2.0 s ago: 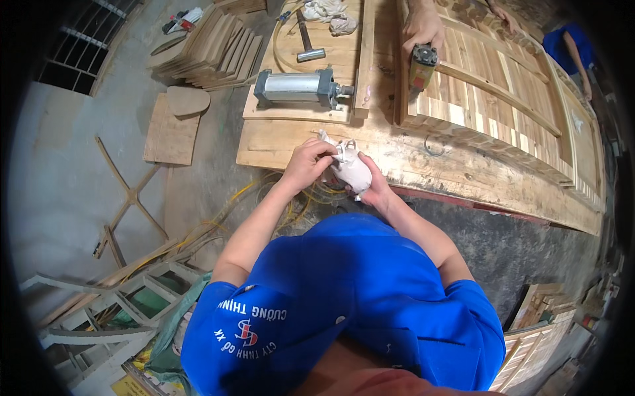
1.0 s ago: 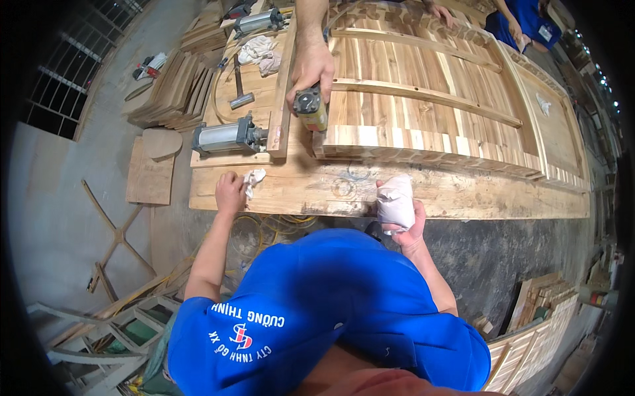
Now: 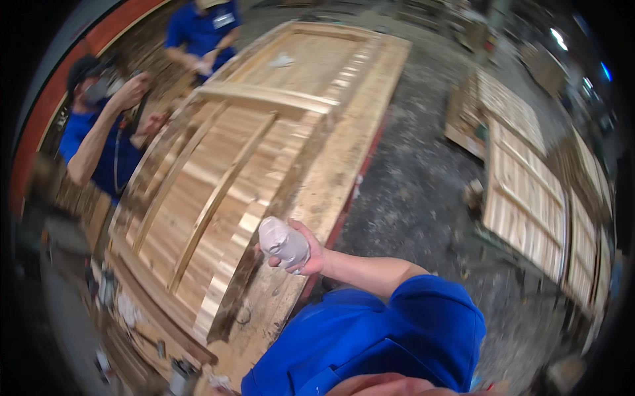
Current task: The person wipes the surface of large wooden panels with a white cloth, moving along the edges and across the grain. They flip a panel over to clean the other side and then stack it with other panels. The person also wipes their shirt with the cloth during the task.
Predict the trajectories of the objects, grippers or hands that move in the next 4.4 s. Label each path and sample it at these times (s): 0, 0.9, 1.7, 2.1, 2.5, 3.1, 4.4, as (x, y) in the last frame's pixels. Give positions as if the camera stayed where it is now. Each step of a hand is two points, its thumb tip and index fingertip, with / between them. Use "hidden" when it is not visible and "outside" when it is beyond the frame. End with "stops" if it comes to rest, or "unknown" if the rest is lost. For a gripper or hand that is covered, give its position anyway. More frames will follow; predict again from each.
white glue bag: (284, 244) (405, 253) (372, 220) (209, 229) (131, 223) (116, 215) (124, 231)
left hand: (212, 370)/(208, 368) (287, 284)/(285, 277) (283, 342)/(278, 338) (251, 372)/(248, 371) (245, 365)/(244, 365) (259, 368)/(255, 368) (264, 365)/(254, 363)
right hand: (291, 216)/(262, 229) (424, 241)/(409, 235) (395, 192)/(353, 201) (216, 200)/(191, 221) (127, 203)/(123, 214) (107, 210)/(112, 205) (119, 231)/(121, 221)

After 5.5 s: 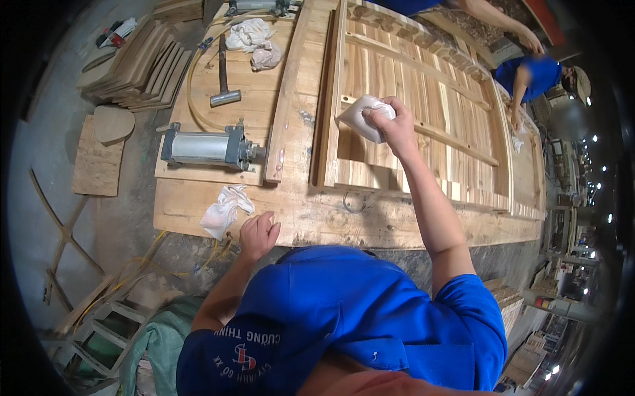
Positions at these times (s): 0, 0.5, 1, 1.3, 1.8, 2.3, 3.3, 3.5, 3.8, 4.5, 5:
white glue bag: (365, 118) (362, 165) (424, 188) (460, 197) (498, 209) (511, 210) (496, 211) (486, 207) (466, 198) (379, 171) (384, 167)
left hand: (277, 224)/(272, 213) (275, 221)/(270, 210) (286, 226)/(281, 215) (333, 231)/(331, 221) (363, 234)/(360, 226) (360, 230)/(354, 224) (345, 236)/(340, 232) (324, 235)/(320, 230) (311, 226)/(307, 222) (322, 227)/(318, 222) (323, 228)/(318, 222)
right hand: (367, 113)/(375, 109) (364, 162)/(373, 152) (430, 186)/(435, 181) (466, 195)/(469, 193) (503, 207)/(503, 209) (516, 208)/(516, 210) (501, 209)/(503, 207) (491, 205)/(493, 203) (471, 194)/(475, 192) (381, 168)/(388, 159) (383, 163)/(392, 152)

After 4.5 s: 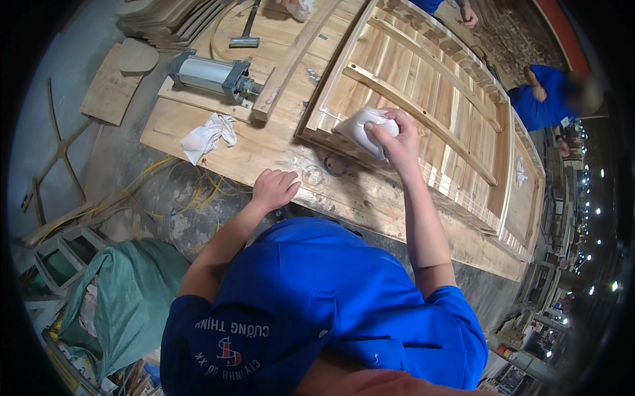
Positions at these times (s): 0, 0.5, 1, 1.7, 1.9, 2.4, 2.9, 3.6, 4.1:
white glue bag: (366, 132) (373, 130) (447, 153) (525, 167) (528, 146) (516, 109) (517, 114) (517, 159) (512, 200)
left hand: (298, 183)/(295, 176) (299, 185)/(295, 176) (299, 186)/(299, 179) (408, 223)/(404, 224) (407, 224)/(402, 227) (402, 226)/(401, 226) (398, 229)/(398, 228) (402, 223)/(400, 222) (404, 220)/(401, 220)
right hand: (368, 127)/(379, 123) (373, 125)/(384, 119) (466, 154)/(451, 130) (536, 172)/(530, 159) (537, 148)/(533, 142) (519, 105)/(521, 110) (519, 110)/(521, 113) (520, 156)/(522, 158) (515, 199)/(515, 200)

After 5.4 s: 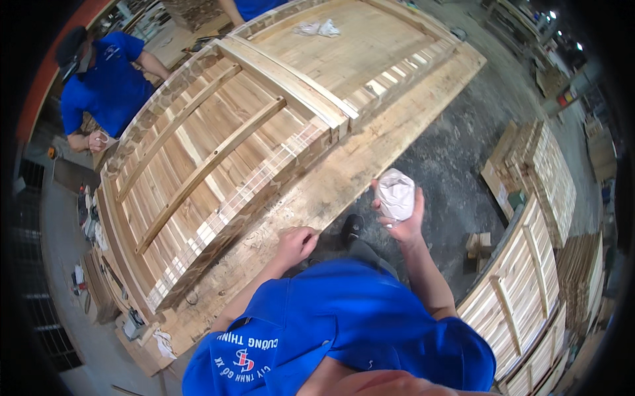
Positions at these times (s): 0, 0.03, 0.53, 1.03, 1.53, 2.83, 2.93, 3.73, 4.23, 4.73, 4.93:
white glue bag: (395, 195) (401, 191) (361, 49) (256, 21) (236, 26) (298, 53) (308, 60) (362, 88) (412, 61) (447, 43) (455, 41)
left hand: (317, 238)/(314, 236) (321, 236)/(317, 235) (334, 195)/(332, 197) (335, 194)/(335, 197) (340, 197)/(337, 198) (332, 190)/(331, 193) (332, 189)/(332, 193) (331, 189)/(329, 192) (385, 154)/(382, 156) (410, 127)/(407, 127) (415, 117)/(412, 116)
right hand: (419, 185)/(388, 174) (424, 183)/(394, 170) (367, 34)/(348, 40) (251, 13)/(254, 13) (230, 26)/(233, 18) (294, 51)/(297, 45) (304, 57)/(307, 51) (360, 84)/(363, 78) (412, 57)/(414, 55) (447, 40)/(449, 40) (455, 37)/(457, 38)

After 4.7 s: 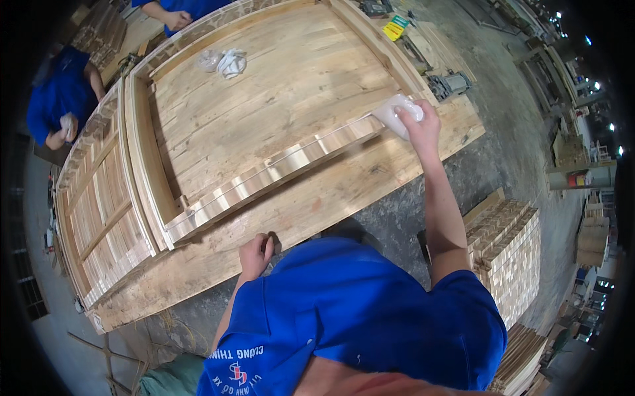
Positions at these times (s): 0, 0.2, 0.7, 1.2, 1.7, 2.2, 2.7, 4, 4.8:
white glue bag: (398, 115) (423, 108) (447, 93) (417, 49) (373, 10) outside outside (165, 213) (208, 190)
left hand: (271, 238)/(268, 237) (284, 226)/(280, 225) (342, 202)/(338, 201) (335, 204)/(331, 201) (341, 202)/(336, 200) (343, 206)/(335, 206) (342, 209)/(342, 214) (262, 234)/(261, 240) (260, 234)/(259, 239)
right hand: (398, 110)/(408, 106) (425, 102)/(433, 101) (448, 89)/(453, 88) (416, 44)/(420, 43) (373, 4)/(378, 4) outside outside (157, 219)/(155, 202) (201, 195)/(201, 178)

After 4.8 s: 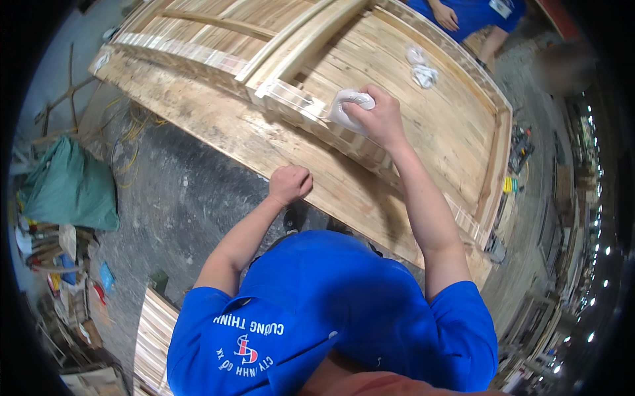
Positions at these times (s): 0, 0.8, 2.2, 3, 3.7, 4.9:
white glue bag: (350, 110) (469, 222) (465, 275) (479, 264) stops
left hand: (311, 176)/(306, 177) (302, 168)/(295, 171) (454, 286)/(462, 263) (419, 279)/(420, 277) (305, 302)/(307, 302) (180, 353)/(191, 364)
right hand: (348, 106)/(359, 100) (469, 218)/(474, 216) (463, 277)/(466, 265) (432, 290)/(432, 286) (296, 329)/(301, 327) (128, 273)/(131, 273)

